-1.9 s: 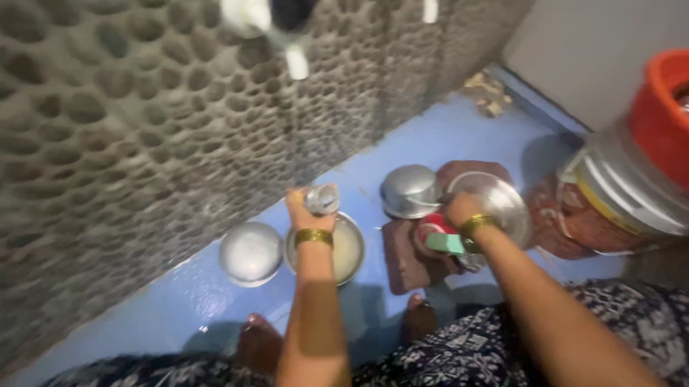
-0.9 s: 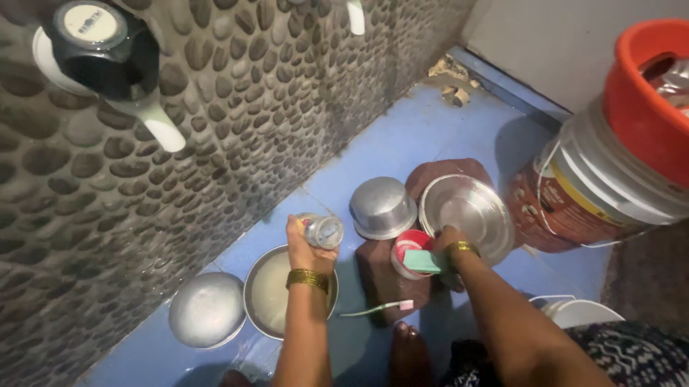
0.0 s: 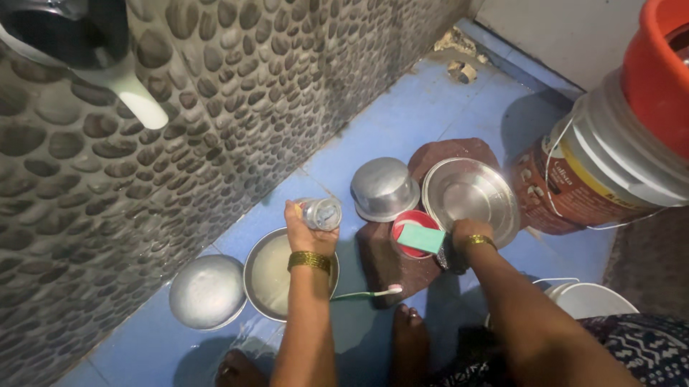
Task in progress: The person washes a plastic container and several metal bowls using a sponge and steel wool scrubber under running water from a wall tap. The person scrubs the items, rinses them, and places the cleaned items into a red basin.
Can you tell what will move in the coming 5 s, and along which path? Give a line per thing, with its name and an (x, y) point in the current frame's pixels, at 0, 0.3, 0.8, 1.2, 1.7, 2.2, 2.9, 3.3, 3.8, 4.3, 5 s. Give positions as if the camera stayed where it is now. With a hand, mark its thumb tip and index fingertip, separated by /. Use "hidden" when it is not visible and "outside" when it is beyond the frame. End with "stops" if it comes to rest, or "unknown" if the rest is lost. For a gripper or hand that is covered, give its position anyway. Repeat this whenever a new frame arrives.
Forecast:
clear plastic jar with yellow label: (319, 214) (323, 214) (323, 213) (330, 213) (350, 212) (452, 162) (479, 162) (479, 139) (363, 163) (222, 235) hidden
shallow steel plate: (469, 200) (466, 206) (479, 146) (456, 157) (457, 199) (466, 203) stops
blue scrub pad: hidden hidden hidden hidden hidden hidden hidden (460, 188) (407, 145) (246, 269) (262, 229)
left hand: (285, 201)/(308, 199) (290, 201)/(311, 201) (289, 201)/(311, 199) (296, 200)/(320, 197) (319, 195)/(340, 197) (469, 170)/(441, 135) (486, 177)/(478, 132) (490, 156)/(483, 108) (348, 150)/(331, 134) (196, 217)/(216, 205) (225, 221)/(242, 211)
right hand: (458, 232)/(459, 234) (456, 237)/(456, 236) (491, 166)/(493, 164) (467, 183)/(466, 180) (428, 216)/(438, 218) (460, 173)/(448, 169) (462, 186)/(454, 179) (478, 188)/(472, 183) (417, 145)/(415, 135) (271, 271)/(239, 246) (363, 310)/(363, 302)

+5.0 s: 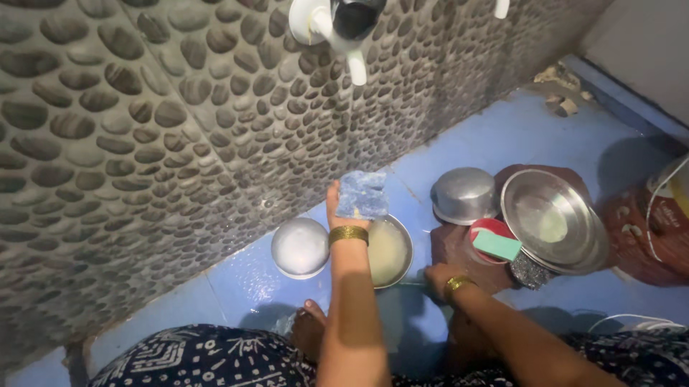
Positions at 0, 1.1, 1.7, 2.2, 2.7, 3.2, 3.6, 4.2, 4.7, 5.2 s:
clear plastic jar with yellow label: hidden (353, 186) (366, 183) (382, 186) (379, 188) (366, 186) (369, 192) (367, 183) (368, 178) (331, 183)
blue scrub pad: (362, 196) (389, 183) (391, 192) (411, 197) (404, 206) (391, 208) (394, 206) (385, 216) (386, 211) (401, 168)
left hand: (334, 183)/(351, 177) (341, 170)/(342, 171) (363, 170)/(359, 176) (373, 166)/(347, 167) (374, 171)/(354, 168) (355, 167)/(343, 163) (352, 171)/(351, 171) (358, 172)/(351, 159) (368, 167)/(360, 143) (302, 176)/(322, 163)
right hand: (429, 295)/(428, 288) (399, 179)/(395, 173) (405, 194)/(396, 182) (409, 195)/(414, 194) (403, 200)/(405, 198) (397, 202)/(390, 205) (405, 202)/(402, 197) (383, 213)/(375, 213) (385, 195)/(380, 200) (409, 161)/(401, 153)

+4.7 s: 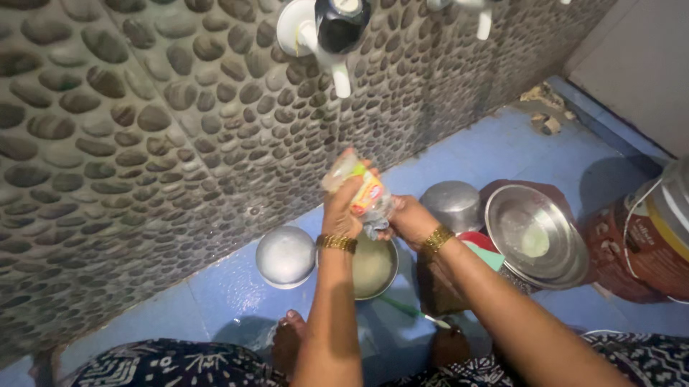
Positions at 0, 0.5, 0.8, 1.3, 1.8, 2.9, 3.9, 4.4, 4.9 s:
clear plastic jar with yellow label: (361, 188) (324, 191) (335, 190) (359, 184) (373, 186) (368, 185) (375, 196) (389, 199) (390, 191)
blue scrub pad: (378, 221) (393, 180) (397, 175) (359, 174) (386, 159) hidden hidden (396, 171) (402, 160)
left hand: (361, 178)/(355, 153) (296, 183)/(316, 172) (309, 179)/(332, 168) (347, 176)/(374, 166) (348, 173)/(380, 169) (345, 165)/(364, 176) (360, 171)/(378, 172) (376, 179)/(390, 182) (375, 173)/(396, 173)
right hand: (377, 206)/(372, 211) (401, 173)/(394, 165) (401, 167)/(401, 159) (372, 196)/(360, 178) (391, 183)/(383, 160) (386, 193)/(384, 173) (394, 185)/(387, 172) (390, 176)/(394, 153) (402, 166)/(404, 152)

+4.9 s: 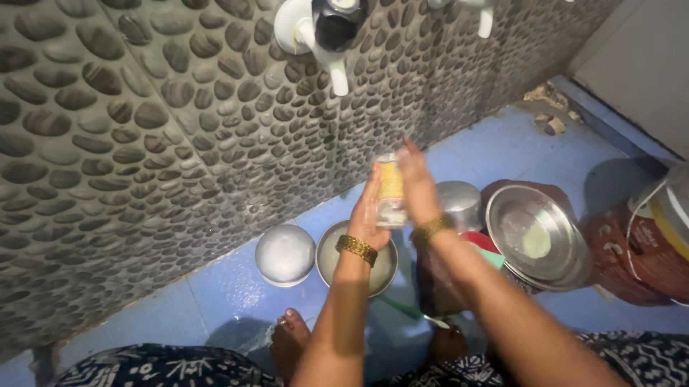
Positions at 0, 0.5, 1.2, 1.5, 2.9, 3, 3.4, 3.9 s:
clear plastic jar with yellow label: (390, 188) (395, 202) (366, 174) (359, 171) (408, 190) (408, 185) (377, 165) (362, 195)
blue scrub pad: (403, 157) (403, 151) (392, 194) (385, 188) (410, 164) (413, 162) (420, 174) (400, 171)
left hand: (374, 170)/(396, 170) (383, 173)/(386, 165) (369, 166)/(369, 161) (362, 169)/(366, 162) (412, 207)/(403, 176) (409, 203)/(402, 176) (401, 166)/(378, 149) (336, 181)/(354, 178)
right hand: (402, 163)/(404, 149) (395, 164)/(396, 143) (408, 167)/(392, 169) (397, 169)/(387, 169) (407, 167)/(406, 165) (411, 169)/(410, 168) (437, 148)/(420, 156) (393, 181)/(391, 166)

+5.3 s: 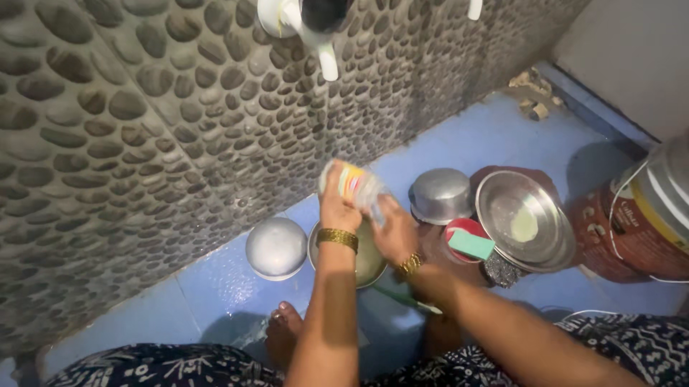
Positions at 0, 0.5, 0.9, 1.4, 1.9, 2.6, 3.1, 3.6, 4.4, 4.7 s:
clear plastic jar with yellow label: (353, 186) (338, 209) (345, 205) (336, 190) (336, 198) (328, 192) (330, 198) (326, 198) (336, 197) (327, 194)
blue scrub pad: (376, 206) (421, 218) hidden hidden hidden hidden hidden hidden hidden hidden
left hand: (334, 163)/(340, 165) (320, 193)/(329, 192) (316, 185)/(327, 186) (313, 178)/(324, 176) (316, 189)/(329, 183) (309, 195)/(323, 187) (315, 194)/(327, 193) (316, 190)/(324, 194) (337, 197)/(329, 170) (307, 175)/(313, 164)
right hand: (376, 214)/(384, 195) (429, 229)/(430, 218) (410, 207)/(426, 199) (324, 40)/outside (333, 155)/(327, 146) (328, 189)/(320, 185) (335, 198)/(326, 194) (347, 196)/(351, 199) (322, 156)/(319, 155) (325, 159)/(319, 152)

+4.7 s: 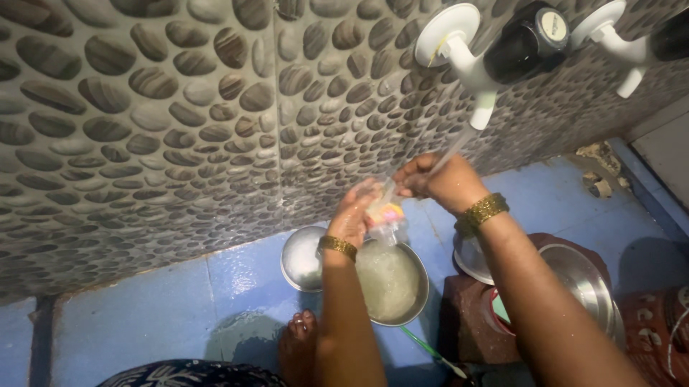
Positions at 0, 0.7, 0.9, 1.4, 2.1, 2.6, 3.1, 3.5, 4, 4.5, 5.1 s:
clear plastic jar with yellow label: (384, 218) (367, 216) (369, 214) (371, 220) (371, 220) (384, 213) (386, 215) (402, 199) (470, 213) (472, 214) (567, 205)
left hand: (371, 193)/(376, 181) (347, 197)/(358, 199) (351, 194)/(363, 196) (373, 205)/(372, 202) (347, 201)/(378, 200) (360, 201)/(381, 198) (360, 201)/(379, 199) (383, 175)/(397, 173) (465, 212)/(473, 170) (470, 238)/(487, 190) (522, 223)/(535, 186)
right hand: (404, 187)/(398, 177) (407, 190)/(401, 182) (407, 195)/(401, 184) (403, 203)/(399, 194) (399, 200)/(391, 195) (432, 170)/(422, 166) (497, 63)/(538, 11) (464, 204)/(446, 218) (430, 231)/(422, 233) (466, 249)/(495, 198) (577, 238)/(630, 209)

